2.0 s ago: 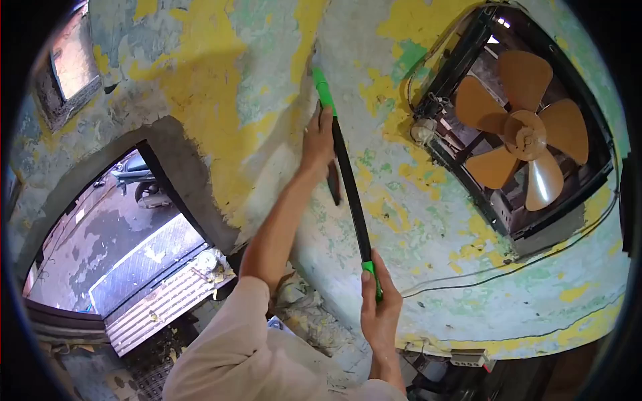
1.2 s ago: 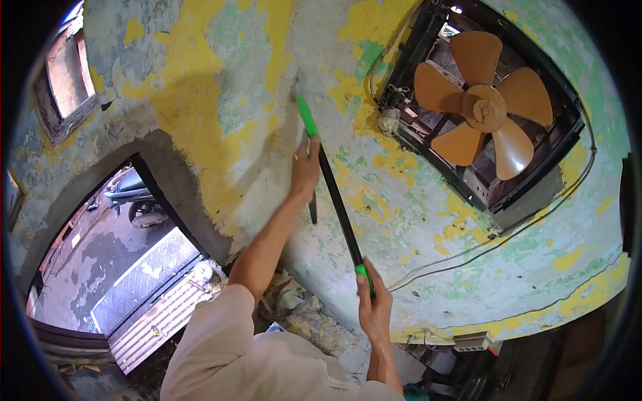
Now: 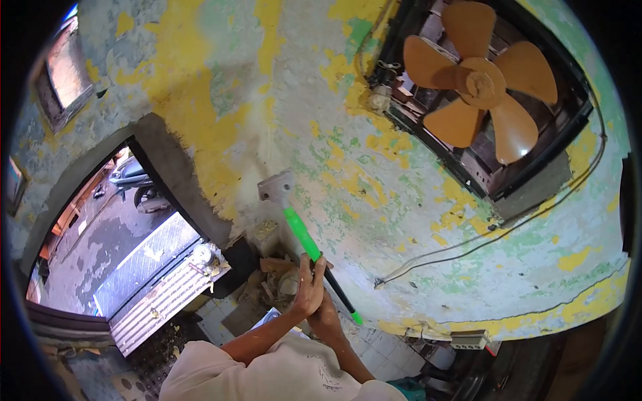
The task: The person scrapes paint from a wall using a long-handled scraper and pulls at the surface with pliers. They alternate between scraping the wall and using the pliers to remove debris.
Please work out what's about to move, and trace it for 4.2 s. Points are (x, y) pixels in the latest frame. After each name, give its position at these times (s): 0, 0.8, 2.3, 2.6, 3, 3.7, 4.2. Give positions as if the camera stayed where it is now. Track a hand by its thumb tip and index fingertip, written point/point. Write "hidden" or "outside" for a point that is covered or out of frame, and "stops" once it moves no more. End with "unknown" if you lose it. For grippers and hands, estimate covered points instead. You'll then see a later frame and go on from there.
long-handled green and black scraper: (312, 251) (186, 264) (206, 258) (207, 256) (210, 258) (214, 259) (210, 271)
pliers with red and black handles: hidden (347, 103) (315, 115) (312, 103) (311, 100) (312, 93) (332, 142)
left hand: (322, 259)/(320, 260) (192, 268)/(194, 266) (212, 265)/(215, 267) (215, 264)/(217, 264) (217, 264)/(219, 265) (221, 266)/(222, 267) (217, 278)/(219, 278)
right hand: (301, 307)/(312, 285) (320, 110)/(327, 97) (310, 114)/(305, 118) (307, 97)/(304, 101) (312, 92)/(303, 100) (317, 78)/(304, 83) (319, 144)/(334, 152)

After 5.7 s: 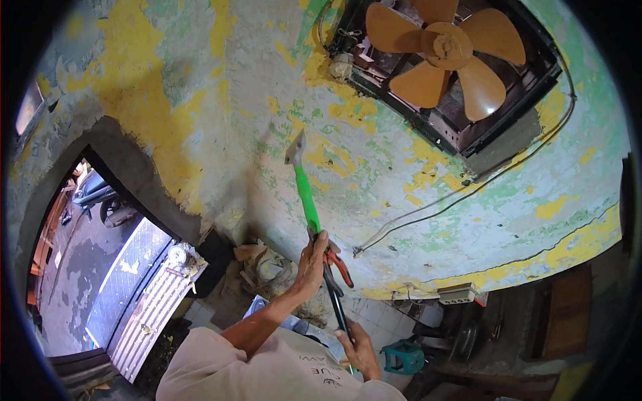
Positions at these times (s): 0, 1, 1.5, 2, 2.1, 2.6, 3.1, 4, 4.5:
long-handled green and black scraper: (314, 229) (382, 223) (388, 216) (383, 202) (383, 201) (365, 189) (348, 186) (417, 233) (407, 236)
pliers with red and black handles: (332, 260) (358, 215) (368, 209) (352, 179) (352, 178) (333, 162) (314, 154) (405, 224) (394, 235)
left hand: (322, 233)/(333, 253) (377, 198)/(369, 204) (376, 185)/(374, 183) (368, 165)/(361, 162) (363, 161)/(359, 156) (346, 143)/(331, 136) (321, 133)/(322, 134) (418, 218)/(396, 198) (400, 217)/(382, 205)
right hand: (336, 333)/(346, 316) (403, 321)/(405, 302) (419, 316)/(421, 301) (422, 305)/(424, 290) (421, 303)/(422, 287) (399, 290)/(403, 273) (388, 277)/(390, 259) (442, 332)/(445, 320) (436, 325)/(440, 313)

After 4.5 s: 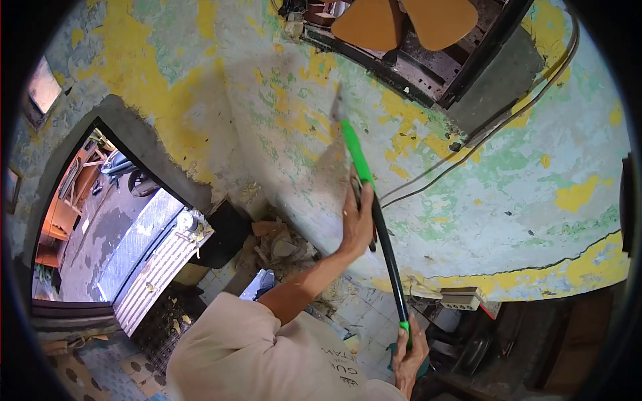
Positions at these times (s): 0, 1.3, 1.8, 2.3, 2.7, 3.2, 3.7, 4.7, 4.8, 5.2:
long-handled green and black scraper: (376, 209) (295, 209) (255, 204) (201, 183) (197, 185) (205, 188) (198, 197) (214, 214) (209, 216) (204, 212)
pliers with red and black handles: (361, 206) (292, 236) (288, 240) (294, 138) (299, 100) (299, 97) (312, 104) (307, 174) (307, 168) (312, 152)
left hand: (365, 183)/(353, 171) (299, 205)/(299, 203) (252, 196)/(259, 195) (201, 177)/(208, 177) (201, 183)/(207, 180) (207, 183)/(213, 183) (199, 193)/(205, 189) (220, 215)/(224, 211) (215, 215)/(218, 212) (209, 210)/(213, 207)
right hand: (404, 329)/(413, 315) (296, 271)/(315, 237) (279, 252)/(287, 235) (294, 132)/(286, 134) (299, 91)/(290, 93) (306, 84)/(289, 84) (303, 95)/(300, 109) (300, 168)/(297, 176) (300, 164)/(298, 172) (302, 149)/(306, 160)

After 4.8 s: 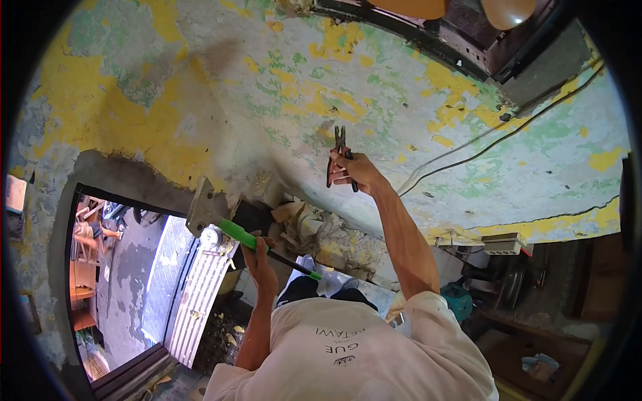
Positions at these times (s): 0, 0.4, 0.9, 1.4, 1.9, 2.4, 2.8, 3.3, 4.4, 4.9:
long-handled green and black scraper: (251, 242) (243, 238) (238, 235) (254, 234) (248, 246) (276, 222) (305, 183) (319, 152) (318, 142) (318, 139)
pliers with red and black handles: (341, 154) (338, 134) (341, 133) (346, 134) (344, 131) (334, 141) (327, 160) (335, 136) (344, 131) (342, 128)
left hand: (258, 240)/(259, 233) (248, 235)/(250, 229) (244, 230)/(246, 225) (260, 232)/(261, 226) (253, 243)/(255, 239) (289, 208)/(291, 204) (324, 174)/(319, 169) (333, 140)/(333, 140) (336, 134)/(334, 129) (336, 130)/(329, 129)
right hand: (333, 153)/(331, 160) (328, 135)/(331, 143) (329, 134)/(336, 145) (335, 139)/(345, 150) (337, 133)/(348, 147) (331, 151)/(333, 148) (321, 182)/(329, 160) (346, 148)/(346, 131) (342, 143)/(345, 148) (339, 140)/(337, 142)

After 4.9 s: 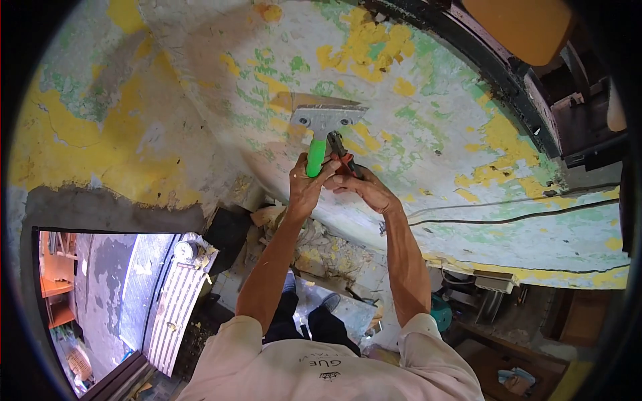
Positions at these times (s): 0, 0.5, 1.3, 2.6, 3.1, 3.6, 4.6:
long-handled green and black scraper: (313, 170) (315, 173) (242, 256) hidden hidden hidden hidden
left hand: (337, 162)/(328, 157) (337, 165)/(332, 157) (259, 240)/(259, 244) unknown
right hand: (340, 176)/(335, 172) (338, 174)/(343, 180) (339, 172)/(346, 179) (341, 163)/(335, 171) (340, 174)/(339, 171) (339, 184)/(345, 182) (336, 171)/(339, 174)

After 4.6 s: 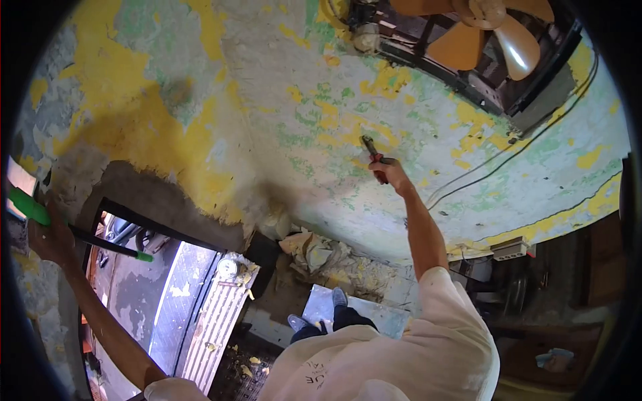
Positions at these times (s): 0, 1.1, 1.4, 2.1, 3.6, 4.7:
long-handled green and black scraper: (55, 223) (56, 226) (57, 227) (54, 231) (56, 228) (76, 229)
left hand: (47, 200)/(41, 204) (44, 203)/(36, 206) (47, 198)/(38, 205) (41, 210)/(34, 218) (49, 202)/(39, 206) (47, 194)/(37, 203)

